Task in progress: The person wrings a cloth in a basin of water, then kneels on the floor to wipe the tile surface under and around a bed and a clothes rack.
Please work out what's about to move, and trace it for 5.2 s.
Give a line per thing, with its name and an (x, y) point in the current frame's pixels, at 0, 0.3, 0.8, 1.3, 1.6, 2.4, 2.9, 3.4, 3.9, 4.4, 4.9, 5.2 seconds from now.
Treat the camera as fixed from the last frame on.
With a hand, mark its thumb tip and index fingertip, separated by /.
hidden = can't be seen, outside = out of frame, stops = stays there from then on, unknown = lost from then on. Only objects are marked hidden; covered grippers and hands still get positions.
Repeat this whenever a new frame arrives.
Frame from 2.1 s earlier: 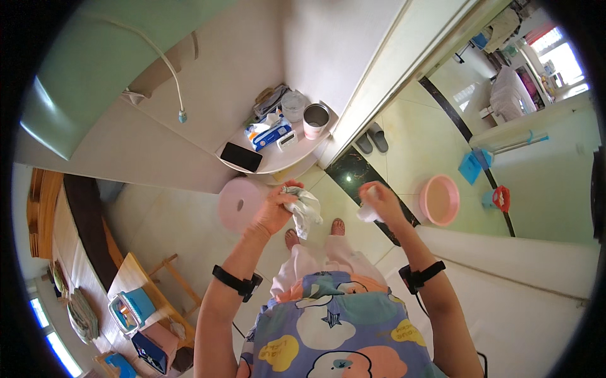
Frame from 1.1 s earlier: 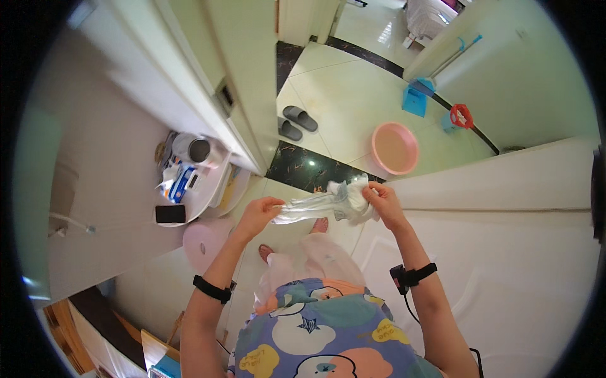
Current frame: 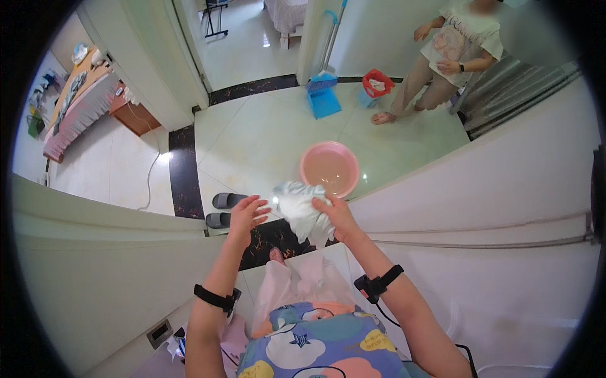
green and white patterned cloth: (299, 210) (299, 192) (243, 195) (209, 202) (225, 227) (248, 289) (253, 283) (257, 314) (238, 307) (241, 354) hidden hidden
white wipe: (328, 231) (319, 215) (307, 216) (260, 214) (265, 244) (273, 261) (283, 250) (267, 268) (259, 287) (256, 332) outside outside
left hand: (261, 200)/(262, 199) (270, 190)/(277, 192) (247, 200)/(246, 196) (186, 207)/(191, 199) (212, 237)/(217, 229) (243, 293)/(243, 291) (245, 288)/(247, 287) (251, 316)/(255, 318) (246, 309)/(250, 309) (256, 345)/(255, 333) outside outside
right hand: (314, 202)/(312, 196) (309, 190)/(305, 183) (284, 200)/(283, 201) (233, 197)/(232, 196) (238, 229)/(238, 227) (261, 258)/(260, 251) (282, 237)/(281, 241) (259, 254)/(260, 258) (247, 281)/(250, 280) (237, 327)/(235, 328) outside outside

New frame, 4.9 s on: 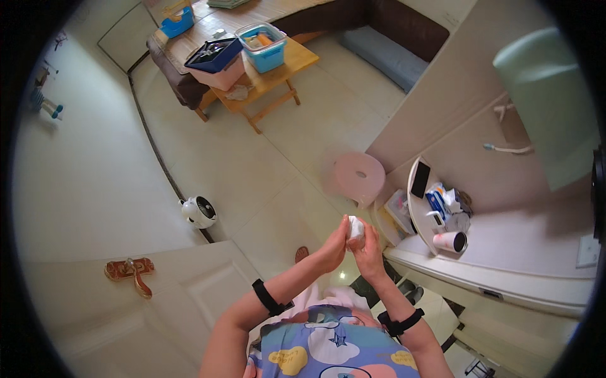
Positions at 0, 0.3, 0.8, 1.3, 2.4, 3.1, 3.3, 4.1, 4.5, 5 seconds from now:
white wipe: (354, 230) (346, 196) (292, 177) (252, 140) (230, 71) (233, 65) (238, 64) (265, 76) (252, 89) (227, 91)
gray cleaning rag: (237, 93) (237, 93) (237, 93) (237, 93) (237, 93) (237, 93) (237, 93) (237, 93) (215, 112) (172, 111)
left hand: (348, 218)/(364, 222) (327, 202)/(346, 214) (281, 173)/(297, 177) (239, 140)/(252, 147) (226, 82)/(231, 85) (219, 88)/(222, 91) (228, 88)/(229, 93) (250, 97)/(250, 92) (213, 120)/(211, 121) (166, 125)/(170, 122)
right hand: (352, 237)/(361, 219) (347, 189)/(343, 185) (294, 189)/(295, 172) (267, 132)/(265, 128) (248, 72)/(247, 79) (261, 66)/(262, 66) (263, 61)/(264, 61) (274, 79)/(277, 78) (259, 87)/(263, 87) (233, 99)/(235, 99)

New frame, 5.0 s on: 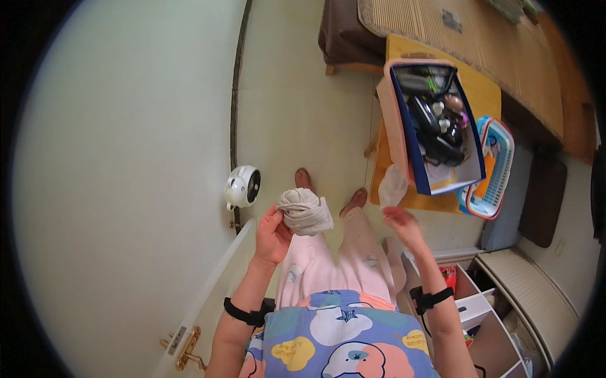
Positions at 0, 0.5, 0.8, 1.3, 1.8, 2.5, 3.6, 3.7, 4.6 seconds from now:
white wipe: (392, 186) (389, 155) hidden hidden hidden hidden hidden hidden hidden
gray cleaning rag: (305, 211) (290, 127) outside outside outside hidden hidden outside outside
left hand: (278, 212)/(288, 198) (267, 117)/(276, 114) (240, 11)/(248, 14) outside unknown
right hand: (385, 221)/(386, 208) (304, 135)/(309, 125) (309, 7)/(321, 7) outside outside unknown

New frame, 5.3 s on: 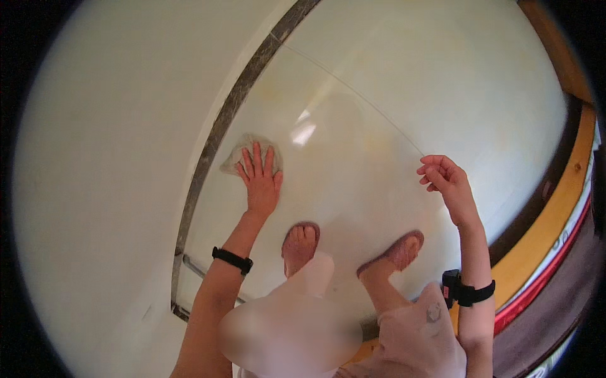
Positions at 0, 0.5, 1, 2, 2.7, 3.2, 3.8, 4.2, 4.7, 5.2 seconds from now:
gray cleaning rag: (250, 157) (329, 76) (388, 146) (297, 26) outside (485, 129) (508, 123) outside (545, 86) (539, 73)
left hand: (281, 170)/(274, 147) (335, 101)/(339, 73) (393, 186)/(411, 173) (318, 29)/(303, 11) (328, 1)/outside (476, 128)/(493, 131) (501, 136)/(513, 138) outside (543, 91)/(550, 85) (536, 75)/(542, 76)
right hand: (429, 168)/(423, 162) (424, 121)/(418, 116) (464, 139)/(458, 134) (446, 161)/(461, 132) (458, 161)/(454, 135) (453, 162)/(455, 137) (456, 162)/(461, 132) (474, 140)/(496, 128) (469, 132)/(494, 122) (471, 137)/(494, 128)

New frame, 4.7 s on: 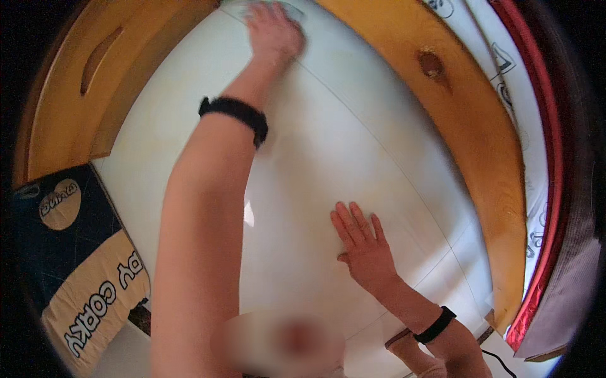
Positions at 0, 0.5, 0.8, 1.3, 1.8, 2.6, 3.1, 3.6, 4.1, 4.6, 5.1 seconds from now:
gray cleaning rag: (279, 16) (258, 23) (362, 57) (231, 99) (380, 236) (312, 243) (286, 212) (137, 184) (453, 222) (429, 196) (426, 245)
left hand: (290, 22)/(276, 1) (262, 33)/(263, 14) (362, 75)/(363, 67) (248, 108)/(241, 83) (370, 254)/(380, 235) (323, 265)/(329, 243) (308, 228)/(293, 206) (180, 170)/(157, 165) (449, 246)/(461, 237) (416, 214)/(435, 204) (412, 259)/(421, 245)
right hand: (341, 257)/(336, 214) (348, 259)/(344, 215) (342, 256)/(334, 215) (392, 287)/(392, 261) (451, 312)/(453, 298) (451, 304)/(452, 291) (436, 295)/(435, 281) (448, 288)/(449, 274) (472, 290)/(475, 276) (432, 316)/(434, 308) (435, 316)/(436, 309)

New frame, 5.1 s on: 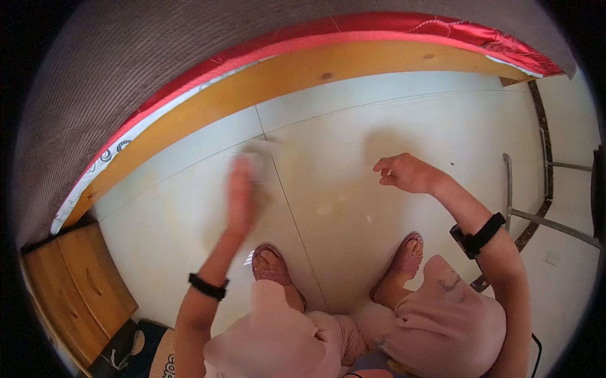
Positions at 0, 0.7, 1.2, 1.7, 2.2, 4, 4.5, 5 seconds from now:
gray cleaning rag: (256, 163) (355, 175) (317, 192) (417, 165) (478, 134) (426, 110) (457, 164) (435, 142)
left hand: (258, 185)/(256, 167) (342, 194)/(347, 167) (257, 197)/(269, 187) (313, 150)/(332, 131) (305, 154)/(334, 134) (319, 157)/(342, 142) (344, 134)/(362, 113) (404, 120)/(413, 107)
right hand: (383, 180)/(379, 170) (371, 178)/(366, 160) (324, 228)/(312, 215) (417, 187)/(408, 173) (476, 141)/(473, 135) (427, 119)/(427, 112) (455, 170)/(450, 164) (441, 148)/(437, 138)

